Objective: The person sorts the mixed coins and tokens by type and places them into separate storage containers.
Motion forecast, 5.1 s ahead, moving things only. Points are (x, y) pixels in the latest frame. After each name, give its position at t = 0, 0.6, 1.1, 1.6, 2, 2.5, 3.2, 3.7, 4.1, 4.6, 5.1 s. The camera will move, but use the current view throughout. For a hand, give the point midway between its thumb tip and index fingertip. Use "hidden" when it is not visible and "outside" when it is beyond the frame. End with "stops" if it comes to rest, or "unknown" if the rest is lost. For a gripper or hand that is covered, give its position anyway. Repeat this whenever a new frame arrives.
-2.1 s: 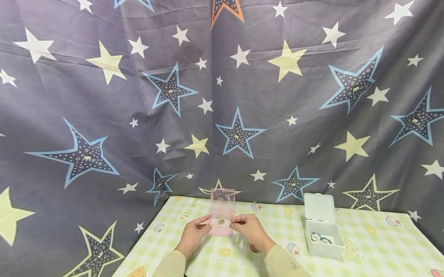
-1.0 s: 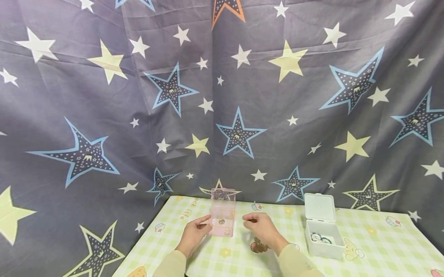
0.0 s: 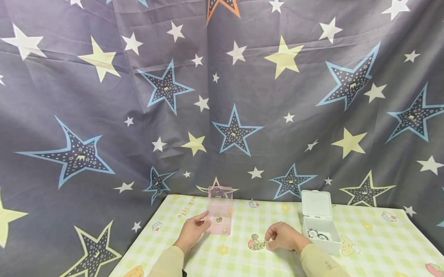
small metal coin: (266, 244) (266, 244) (267, 245) (267, 244) (266, 244) (265, 243) (244, 219) (226, 221) stops
right hand: (262, 242) (262, 244) (263, 243) (262, 242) (260, 241) (260, 239) (239, 217) (221, 217) (232, 214) (255, 225) (248, 235)

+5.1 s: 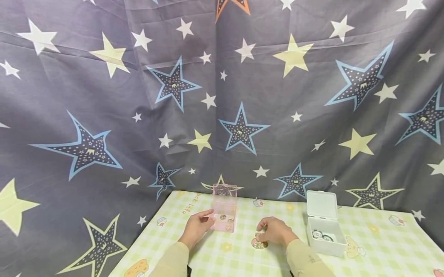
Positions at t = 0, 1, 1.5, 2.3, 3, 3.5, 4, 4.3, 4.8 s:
small metal coin: (258, 235) (258, 235) (260, 235) (259, 234) (248, 219) (234, 218) (232, 220) (232, 220) hidden
right hand: (252, 233) (253, 234) (254, 232) (254, 232) (243, 216) (230, 215) (229, 214) (235, 215) (260, 231)

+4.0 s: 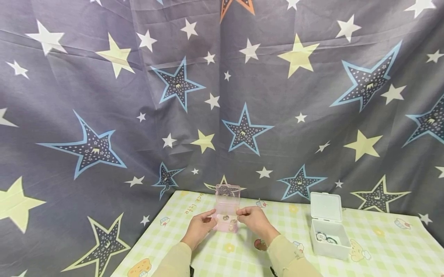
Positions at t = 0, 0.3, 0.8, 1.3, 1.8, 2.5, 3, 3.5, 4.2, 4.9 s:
small metal coin: hidden hidden (264, 242) (264, 242) (263, 243) (263, 245) (263, 245) (262, 246) (262, 245) (253, 221)
right hand: (232, 215) (238, 215) (263, 232) (259, 243) (257, 246) (258, 247) (258, 247) (257, 245) (255, 242) (247, 218)

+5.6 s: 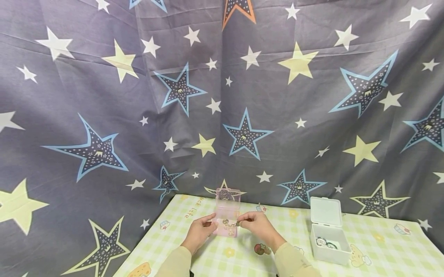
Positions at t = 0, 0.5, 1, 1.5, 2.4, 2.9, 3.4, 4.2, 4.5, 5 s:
right hand: (233, 221) (229, 223) (234, 224) (258, 231) (263, 250) (264, 251) (264, 252) (264, 251) stops

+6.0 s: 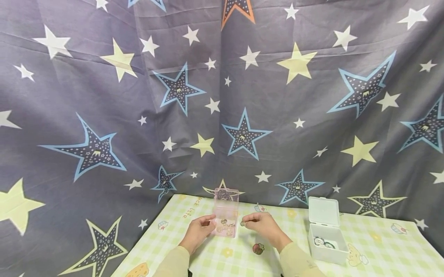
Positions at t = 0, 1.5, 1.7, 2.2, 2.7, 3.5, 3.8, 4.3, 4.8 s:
right hand: (238, 222) (255, 243) (254, 248) (254, 249) (253, 251) (256, 249) (253, 249) (253, 248) (252, 245)

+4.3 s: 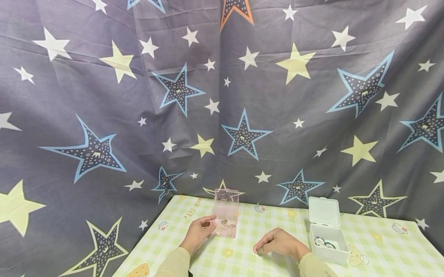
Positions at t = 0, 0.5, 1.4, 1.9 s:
small metal coin: (259, 251) (260, 249) (231, 225) (230, 227)
right hand: (253, 249) (252, 245) (227, 222) (230, 226)

